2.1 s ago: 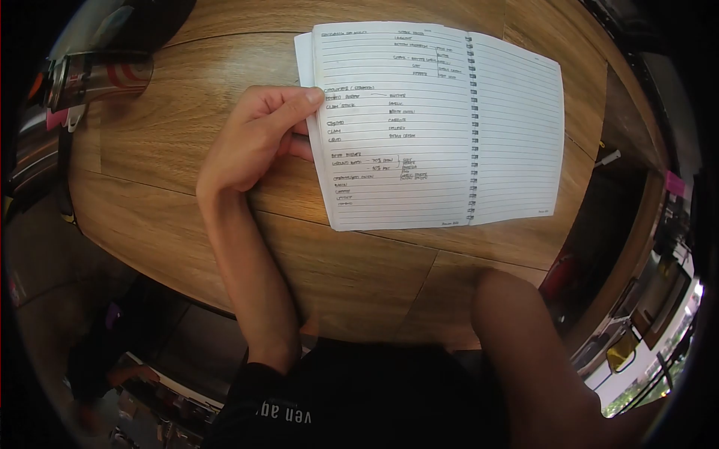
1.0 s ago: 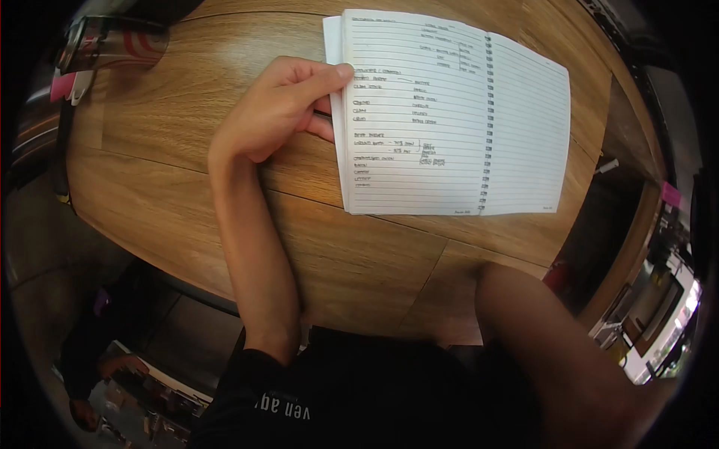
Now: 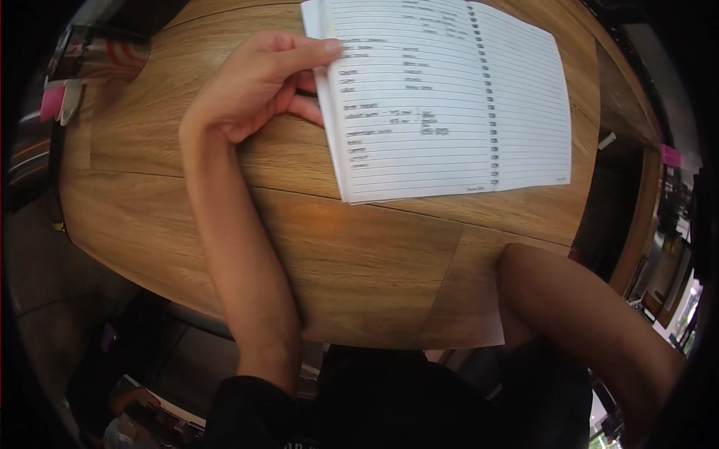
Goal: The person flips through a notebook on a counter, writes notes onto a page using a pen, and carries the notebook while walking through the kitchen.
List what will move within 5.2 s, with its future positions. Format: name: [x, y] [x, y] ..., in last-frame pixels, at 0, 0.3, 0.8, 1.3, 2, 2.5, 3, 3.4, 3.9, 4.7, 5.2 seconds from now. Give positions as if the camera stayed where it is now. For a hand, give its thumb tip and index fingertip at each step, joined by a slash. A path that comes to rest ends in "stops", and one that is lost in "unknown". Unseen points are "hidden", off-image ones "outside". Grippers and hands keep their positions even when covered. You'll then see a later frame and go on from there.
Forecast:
spiral notebook: [461, 99] [456, 96] [447, 90] [441, 85] [444, 87] [444, 88] [444, 89] [445, 87] [446, 85] stops

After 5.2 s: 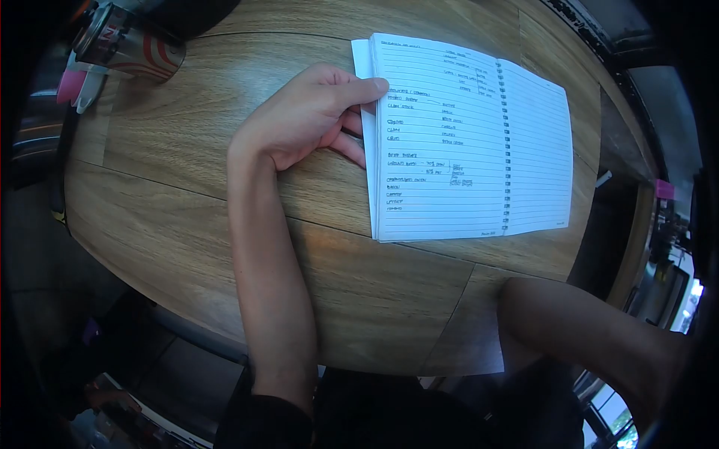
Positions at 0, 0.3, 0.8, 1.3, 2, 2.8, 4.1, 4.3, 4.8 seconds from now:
spiral notebook: [480, 140] [484, 142] [469, 138] [483, 142] [495, 145] [489, 143] stops
black pen: hidden hidden [490, 143] [507, 178] [624, 190] [599, 184] [596, 180] [595, 179] [592, 176]
left hand: [388, 80]/[395, 114] [408, 106]/[401, 113] [403, 91]/[394, 113] [417, 110]/[396, 115] [406, 83]/[393, 108] [392, 73]/[392, 103] [388, 75]/[389, 102] [392, 74]/[394, 101] [395, 78]/[392, 102]

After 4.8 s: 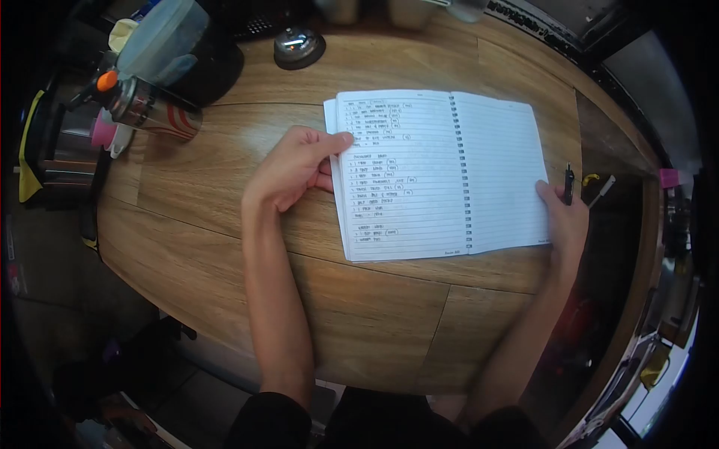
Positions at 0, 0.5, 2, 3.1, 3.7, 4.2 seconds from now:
spiral notebook: [447, 174] [449, 176] [456, 198] [439, 214] [433, 217] [426, 211]
black pen: [567, 185] [567, 186] [528, 172] [547, 172] [524, 169] [397, 184]
left hand: [354, 136]/[358, 155] [362, 157]/[354, 163] [368, 183]/[383, 141] [384, 196]/[410, 152] [363, 211]/[387, 138] [374, 152]/[371, 131]
right hand: [540, 183]/[545, 194] [541, 181]/[545, 194] [516, 143]/[506, 139] [572, 158]/[550, 129] [480, 167]/[504, 141] [389, 226]/[402, 139]

